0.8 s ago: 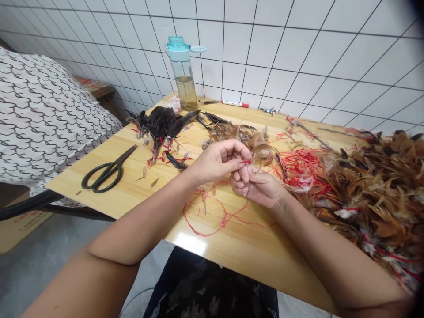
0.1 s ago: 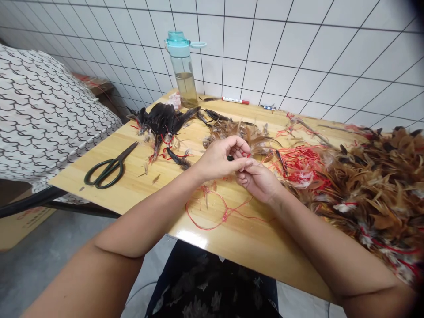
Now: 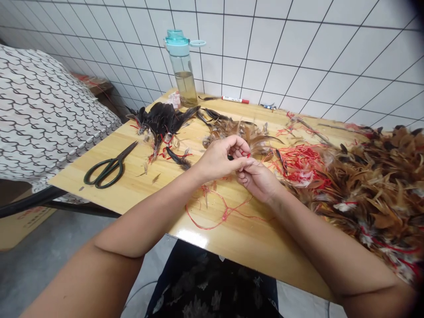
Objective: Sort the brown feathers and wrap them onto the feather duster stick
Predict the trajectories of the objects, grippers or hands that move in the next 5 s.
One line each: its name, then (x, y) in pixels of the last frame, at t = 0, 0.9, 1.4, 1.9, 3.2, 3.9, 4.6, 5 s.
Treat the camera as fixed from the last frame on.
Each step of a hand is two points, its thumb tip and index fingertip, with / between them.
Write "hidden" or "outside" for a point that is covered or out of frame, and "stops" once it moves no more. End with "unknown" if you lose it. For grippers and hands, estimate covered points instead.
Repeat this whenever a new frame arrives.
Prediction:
small bunch of brown feathers: (260, 148) (259, 151) (257, 146) (253, 150) (248, 154) (245, 155) (238, 156) (243, 159)
left hand: (249, 160)/(247, 153) (251, 162)/(247, 157) (247, 154)/(244, 149) (250, 159)/(247, 156) (247, 160)/(244, 156) (242, 154)/(250, 153) (244, 156)/(244, 149) (241, 157)/(247, 156)
right hand: (236, 165)/(242, 167) (236, 164)/(240, 168) (240, 156)/(244, 166) (243, 153)/(248, 165) (245, 151)/(248, 164) (239, 159)/(241, 167) (243, 152)/(245, 152) (244, 158)/(241, 156)

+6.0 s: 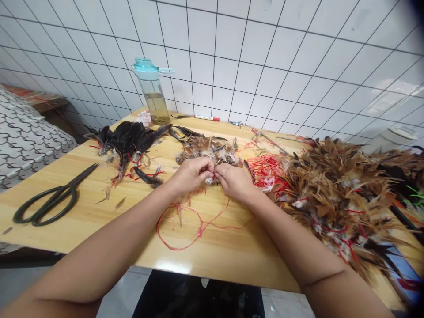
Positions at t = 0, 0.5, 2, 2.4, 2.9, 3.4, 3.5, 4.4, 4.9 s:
small bunch of brown feathers: (212, 175) (217, 167) (218, 168) (220, 161) (226, 165) (225, 166) (225, 161) (224, 162) (300, 176)
left hand: (208, 172)/(210, 175) (208, 171)/(210, 171) (220, 169)/(216, 179) (218, 175)/(214, 168) (217, 173)/(215, 167) (218, 176)/(214, 176) (217, 172)/(213, 172) (225, 177)/(226, 172) (217, 174)/(220, 172)
right hand: (217, 174)/(214, 176) (225, 170)/(222, 173) (220, 171)/(223, 175) (222, 167)/(219, 164) (221, 170)/(221, 160) (232, 165)/(225, 166) (232, 160)/(228, 159) (215, 182)/(227, 182) (297, 187)/(305, 195)

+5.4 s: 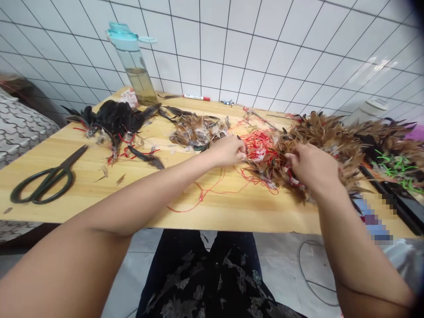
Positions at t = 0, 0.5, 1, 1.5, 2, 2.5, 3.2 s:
long red string: (245, 155) (250, 127) (256, 95) (269, 90) (227, 54) (198, 47) (194, 34)
tangled pile of red string: (260, 147) (257, 140) (256, 139) (256, 140) (262, 141) (265, 139) (272, 134)
left hand: (243, 157)/(241, 156) (248, 121)/(244, 124) (257, 75)/(254, 76) (274, 63)/(272, 60) outside outside outside
right hand: (287, 154)/(291, 157) (269, 148)/(268, 151) (271, 147)/(270, 142) (259, 125)/(252, 128) (276, 135)/(274, 136) unknown

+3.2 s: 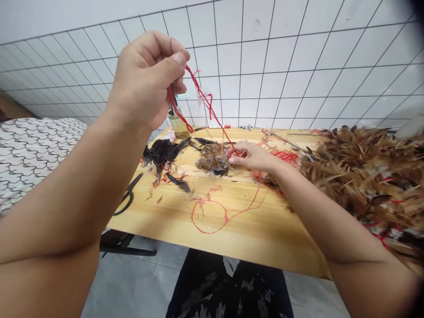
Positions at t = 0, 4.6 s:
long red string: (207, 104) (256, 161)
tangled pile of red string: (284, 161) (290, 167)
left hand: (185, 59)/(185, 61) (291, 103)/(286, 106)
right hand: (232, 158)/(230, 156) (298, 155)/(298, 152)

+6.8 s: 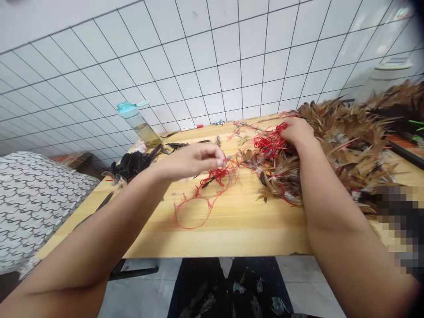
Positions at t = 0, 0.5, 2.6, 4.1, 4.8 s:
long red string: (215, 177) (223, 176) (165, 141) (176, 186) (173, 162)
tangled pile of red string: (270, 143) (267, 148) (265, 148) (245, 149) (245, 149)
left hand: (224, 166)/(221, 167) (230, 141)/(235, 141) (110, 63)/(106, 57) (120, 150)/(113, 151) (154, 157)/(153, 151)

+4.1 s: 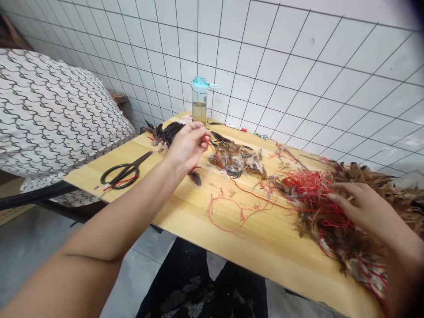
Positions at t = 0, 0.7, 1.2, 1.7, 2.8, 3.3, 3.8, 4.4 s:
long red string: (242, 187) (238, 161) (233, 144) (242, 143) (210, 163) (242, 174) (209, 169) (248, 160)
left hand: (210, 130)/(202, 127) (222, 148)/(225, 142) (194, 123)/(192, 124) (176, 115)/(175, 116) (200, 139)/(199, 127) (258, 161)/(257, 168) (225, 139)/(222, 124) (237, 142)/(236, 152)

